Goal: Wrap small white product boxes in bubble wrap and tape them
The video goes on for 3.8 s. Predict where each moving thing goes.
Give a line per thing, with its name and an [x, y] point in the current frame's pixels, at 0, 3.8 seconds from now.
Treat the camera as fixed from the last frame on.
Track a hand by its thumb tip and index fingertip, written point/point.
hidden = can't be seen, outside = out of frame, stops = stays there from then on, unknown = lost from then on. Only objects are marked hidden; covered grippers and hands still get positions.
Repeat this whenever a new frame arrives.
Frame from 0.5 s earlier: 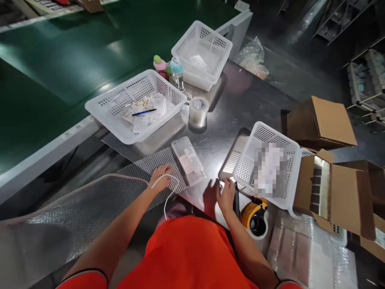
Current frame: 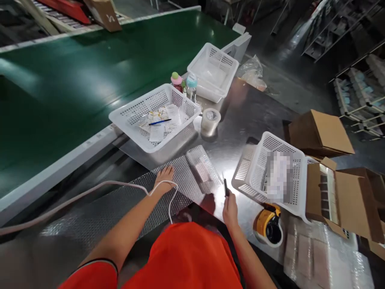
black utility knife: [226, 189] [237, 203]
left hand: [174, 183]/[175, 169] [205, 174]/[207, 167]
right hand: [226, 196]/[224, 188] [196, 189]/[198, 176]

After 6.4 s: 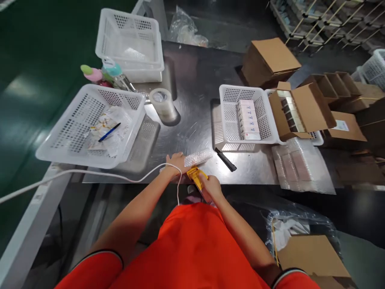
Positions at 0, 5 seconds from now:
yellow tape dispenser: [197, 178] [259, 162]
right hand: [200, 173]/[201, 183] [263, 128]/[259, 126]

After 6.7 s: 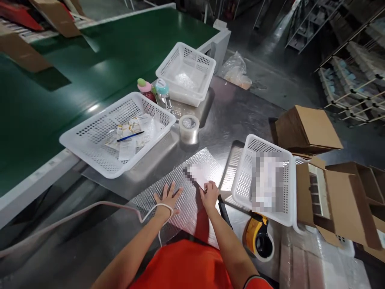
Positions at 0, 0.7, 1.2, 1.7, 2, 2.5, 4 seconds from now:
long bubble wrap sheet: [168, 201] [168, 201] [168, 201] [168, 201] [168, 201] [168, 201] [156, 203]
small white product box: [263, 205] [263, 205] [260, 201] [263, 195] [195, 187] [189, 179] [188, 179]
left hand: [176, 212]/[181, 188] [176, 208]/[179, 191] [176, 208]/[180, 191] [176, 209]/[181, 190] [176, 211]/[181, 188] [177, 211]/[181, 188] [192, 180]/[190, 187]
right hand: [201, 189]/[203, 189] [233, 180]/[232, 178] [263, 209]/[261, 199] [262, 198]/[267, 194] [196, 191]/[200, 182] [187, 183]/[194, 177] [194, 193]/[190, 183]

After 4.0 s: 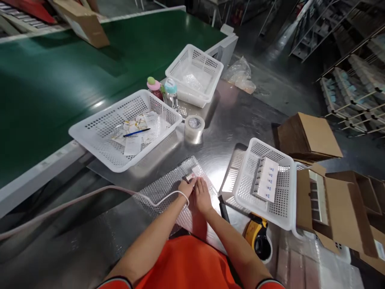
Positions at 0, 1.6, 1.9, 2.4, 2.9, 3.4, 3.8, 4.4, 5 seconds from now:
long bubble wrap sheet: [158, 201] [120, 231] [98, 244] [110, 239] [100, 245] [97, 257] [127, 230] stops
long white product box: [195, 176] [179, 188] [176, 190] [198, 175] [182, 189] [195, 181] [193, 178] [191, 178] [196, 182]
left hand: [195, 179]/[192, 186] [179, 186]/[179, 190] [170, 190]/[170, 195] unknown
right hand: [196, 193]/[192, 182] [181, 199]/[185, 187] [172, 202]/[180, 189] [199, 184]/[203, 177] [180, 197]/[182, 184] [186, 191]/[191, 173] [188, 191]/[193, 173] [188, 192]/[193, 173] [225, 218]/[227, 212]

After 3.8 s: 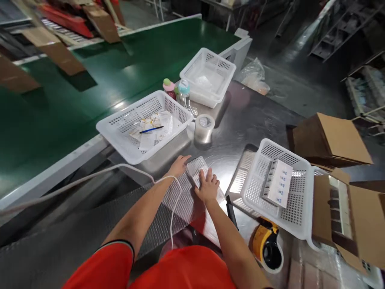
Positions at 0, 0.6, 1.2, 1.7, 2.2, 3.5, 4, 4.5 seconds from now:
long bubble wrap sheet: [132, 217] [132, 217] [132, 217] [132, 217] [132, 217] [114, 224] [113, 206] hidden
black utility knife: [232, 214] [232, 214] [230, 215] [185, 187] [204, 225] [238, 229] stops
long white product box: [202, 176] [199, 176] [204, 181] [204, 181] [204, 181] [203, 176] [202, 175] [200, 186]
left hand: [183, 167]/[190, 160] [181, 165]/[180, 166] [173, 194]/[179, 189] [173, 198]/[176, 178] [173, 198]/[173, 177] [188, 184]/[186, 171] [193, 180]/[188, 183] [200, 185]/[201, 187]
right hand: [195, 188]/[201, 171] [195, 189]/[201, 171] [232, 219]/[235, 214] [189, 194]/[190, 186] [211, 236]/[209, 223] [198, 191]/[203, 181] [200, 190]/[205, 181] [188, 196]/[196, 189]

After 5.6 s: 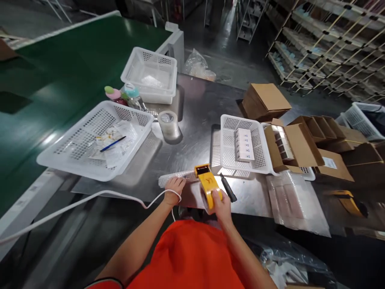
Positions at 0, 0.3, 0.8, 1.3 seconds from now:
yellow tape dispenser: [208, 186] [190, 183] [193, 202] hidden
long white product box: [182, 178] [183, 177] [190, 176] [188, 177]
left hand: [181, 183]/[185, 185] [178, 181]/[182, 181] [180, 180]/[182, 165] [181, 186]/[183, 175]
right hand: [213, 190]/[210, 196] [192, 181]/[192, 189] [195, 208]/[194, 215] unknown

